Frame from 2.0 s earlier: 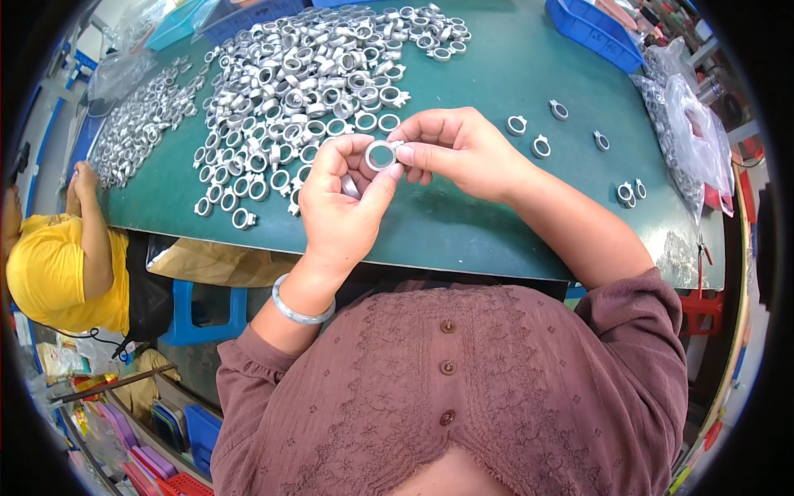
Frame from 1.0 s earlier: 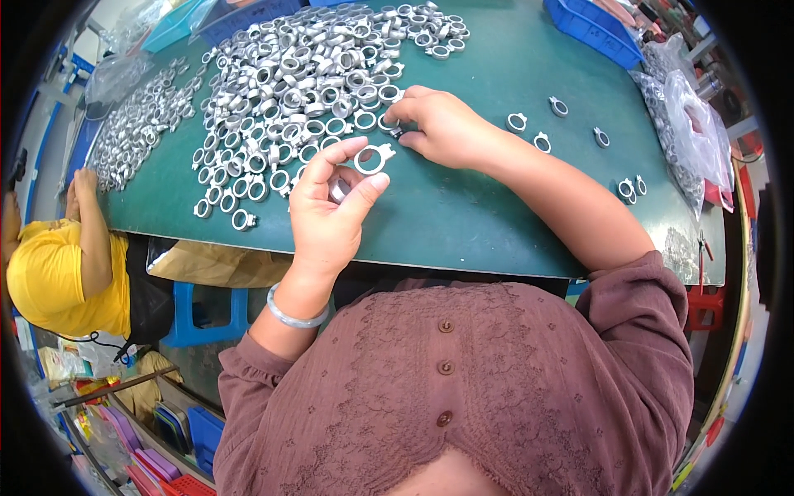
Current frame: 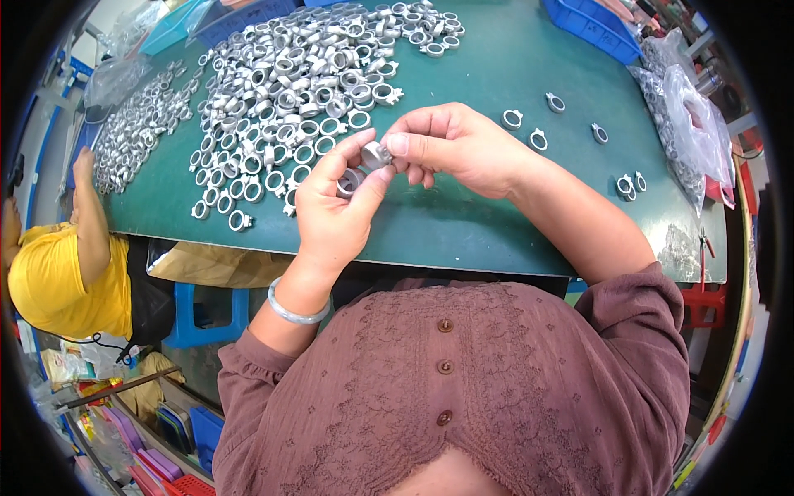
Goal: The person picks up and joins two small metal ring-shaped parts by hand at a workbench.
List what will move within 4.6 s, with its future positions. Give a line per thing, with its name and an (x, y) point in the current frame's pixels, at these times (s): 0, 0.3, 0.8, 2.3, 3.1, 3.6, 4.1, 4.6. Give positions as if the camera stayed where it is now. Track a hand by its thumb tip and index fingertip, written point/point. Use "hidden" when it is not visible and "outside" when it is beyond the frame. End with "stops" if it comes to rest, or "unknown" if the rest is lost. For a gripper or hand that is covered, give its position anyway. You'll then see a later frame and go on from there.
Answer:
silver metal ring: (359, 119) (359, 119) (359, 119) (379, 149) (382, 152) (375, 155) (350, 160) hidden
silver metal ring: (383, 93) (383, 93) (383, 93) (383, 93) (383, 93) (383, 93) (383, 93) (382, 113)
left hand: (385, 173)/(374, 137) (394, 175)/(374, 134) (384, 179)/(361, 136) (388, 172)/(381, 134) (392, 174)/(369, 134) (382, 171)/(373, 141) (325, 152)/(354, 141) (345, 148)/(350, 131)
right hand: (392, 143)/(391, 162) (395, 146)/(391, 161) (404, 161)/(381, 137) (407, 157)/(394, 147) (401, 141)/(394, 148) (403, 152)/(392, 142) (410, 94)/(394, 80) (390, 126)/(390, 120)

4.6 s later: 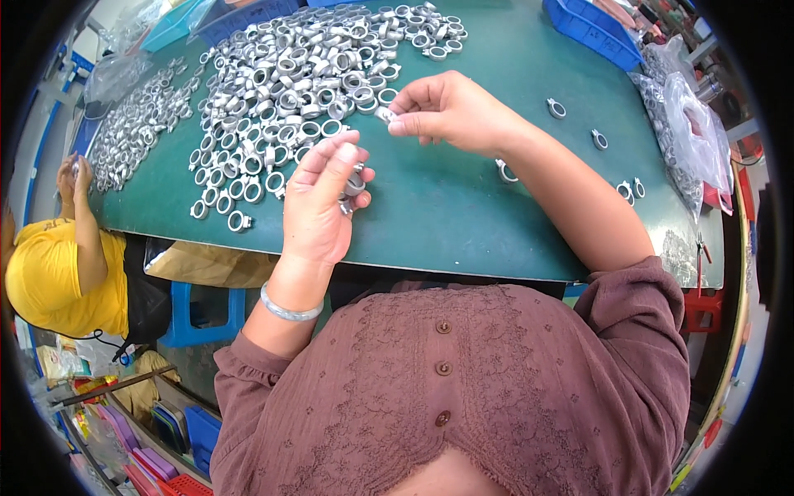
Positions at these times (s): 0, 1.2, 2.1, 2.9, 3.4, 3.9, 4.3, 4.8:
bunch of silver metal rings: (352, 186) (349, 176) (356, 185) (353, 199) (287, 216) (158, 266) (158, 245) hidden
silver metal ring: (386, 115) (384, 153) (388, 156) (553, 79) (696, 102) hidden hidden hidden
left hand: (348, 149)/(352, 133) (391, 169)/(379, 159) (392, 167)/(375, 165) (345, 159)/(359, 149) (268, 190)/(282, 173) (138, 262)/(145, 257) (144, 247)/(152, 234) (135, 232)/(145, 219)
right hand: (393, 129)/(393, 123) (403, 155)/(385, 153) (399, 150)/(378, 146) (550, 85)/(541, 83) (694, 104)/(700, 102) (551, 81)/(547, 71) (528, 85)/(525, 75) (513, 107)/(506, 97)

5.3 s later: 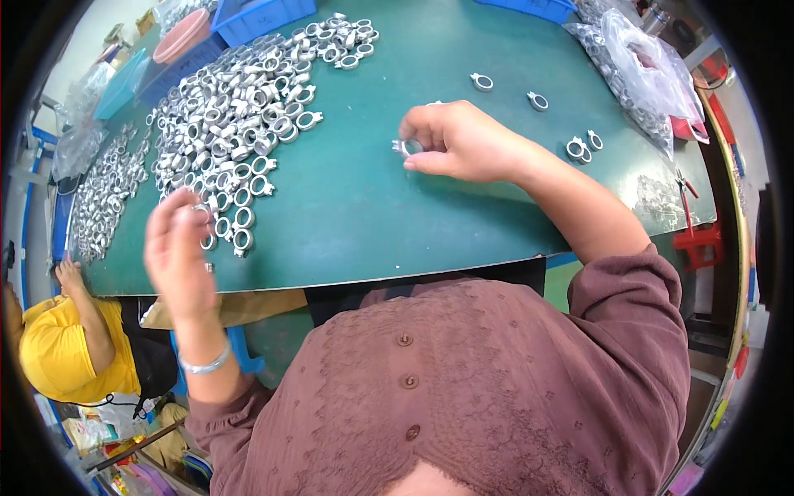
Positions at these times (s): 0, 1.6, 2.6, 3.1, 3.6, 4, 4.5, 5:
silver metal ring: (411, 148) (399, 134) (400, 134) (398, 137) (395, 138) (374, 140) (378, 169) (363, 153)
silver metal ring: (437, 112) (437, 112) (437, 112) (437, 112) (437, 112) (437, 112) (409, 127) (397, 131)
left hand: (182, 212)/(186, 192) (359, 127)/(389, 136) (385, 146)/(386, 126) (391, 150)/(383, 117) (388, 153)/(382, 118) (368, 148)/(379, 123) (384, 124)/(405, 135) (392, 134)/(402, 123)
right hand: (415, 165)/(416, 146) (418, 126)/(402, 122) (420, 130)/(402, 119) (422, 134)/(402, 112) (453, 111)/(443, 86) (445, 128)/(448, 98) (416, 144)/(412, 109) (416, 152)/(415, 116)

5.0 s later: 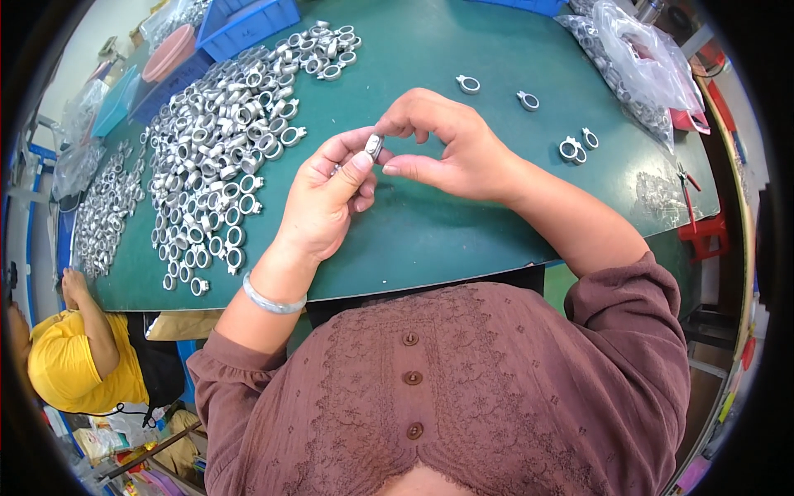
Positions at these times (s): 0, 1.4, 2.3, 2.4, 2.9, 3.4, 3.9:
silver metal ring: (373, 148) (375, 147) (372, 155) (373, 156) (367, 158) (384, 164) (381, 160)
silver metal ring: hidden hidden (450, 133) (450, 133) (416, 142) (419, 154) (422, 142)
left hand: (369, 151)/(381, 137) (369, 161)/(371, 136) (381, 176)/(359, 127) (383, 177)/(361, 128) (383, 174)/(355, 126) (392, 186)/(372, 128) (382, 166)/(383, 144)
right hand: (395, 168)/(390, 130) (399, 145)/(389, 133) (453, 147)/(449, 124) (454, 146)/(450, 125) (420, 150)/(408, 141) (397, 151)/(390, 159) (401, 154)/(386, 152)

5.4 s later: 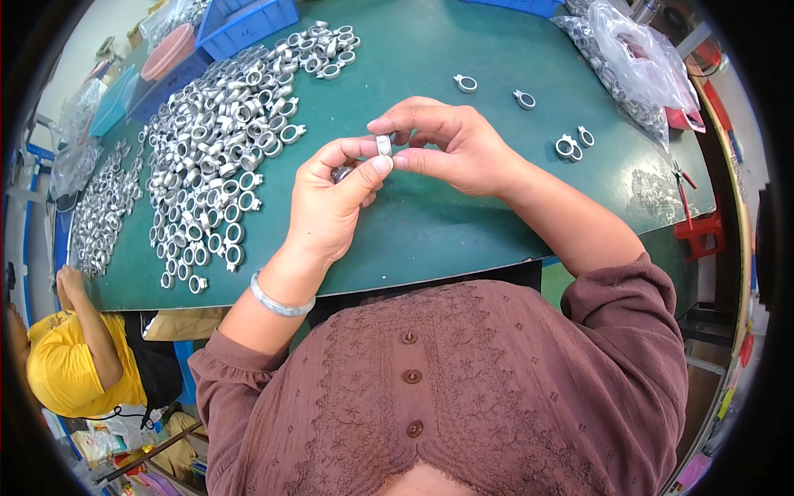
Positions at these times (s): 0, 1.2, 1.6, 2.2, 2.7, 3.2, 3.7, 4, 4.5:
silver metal ring: (341, 175) (349, 176) (356, 177) (378, 158) (400, 153) (402, 160) (397, 159) (397, 160) (378, 144)
silver metal ring: (466, 83) (466, 83) (466, 83) (465, 83) (438, 102) (434, 119) (432, 111) (434, 113) (426, 117)
left hand: (384, 159)/(379, 150) (389, 168)/(386, 155) (348, 139)/(369, 140) (382, 114)/(401, 124) (411, 113)/(425, 121) (412, 122)/(424, 128) (400, 114)/(416, 125) (395, 109)/(418, 125) (424, 140)/(404, 107)
right hand: (402, 161)/(375, 131) (407, 149)/(388, 135) (620, 22)/(617, 14) (464, 90)/(471, 70) (441, 121)/(428, 95) (441, 137)/(426, 110) (447, 118)/(425, 99) (446, 118)/(425, 101) (446, 126)/(425, 90)

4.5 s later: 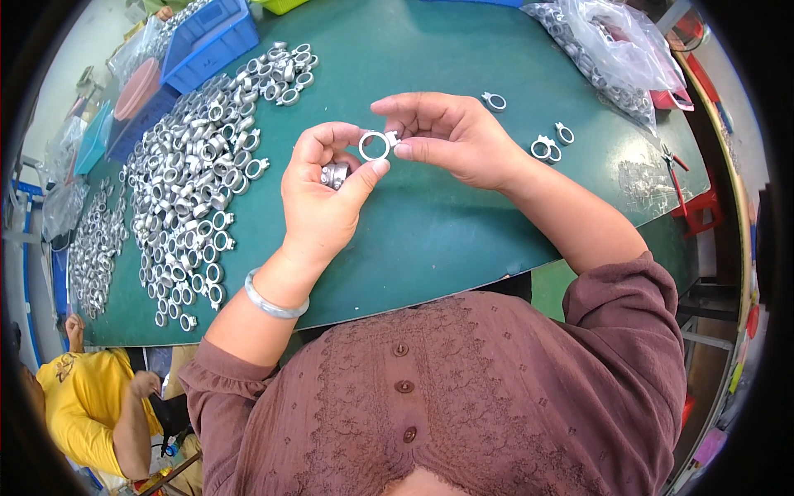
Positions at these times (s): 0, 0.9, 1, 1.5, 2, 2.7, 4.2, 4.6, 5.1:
silver metal ring: (335, 176) (351, 198) (351, 197) (364, 203) (360, 198) (357, 204) stops
silver metal ring: (375, 146) (362, 157) (363, 159) hidden hidden hidden hidden hidden hidden
silver metal ring: (496, 100) (483, 95) (454, 93) (391, 149) (386, 146) (388, 139) (389, 178) hidden hidden
silver metal ring: (541, 149) (541, 149) (541, 149) (541, 149) (541, 149) (541, 149) (474, 146) (383, 144) (383, 145)
left hand: (382, 165)/(358, 133) (344, 149)/(367, 136) (344, 149)/(369, 139) (371, 147)/(391, 149) (370, 150)/(379, 150) (351, 139)/(378, 148) (367, 153)/(393, 140) (377, 158)/(386, 146) (377, 156)/(386, 150)
right hand: (403, 149)/(378, 112) (483, 110)/(479, 86) (461, 110)/(454, 87) (408, 164)/(386, 137) (408, 155)/(387, 128) (409, 135)/(390, 121) (484, 160)/(472, 128) (403, 161)/(382, 119) (404, 143)/(384, 110)

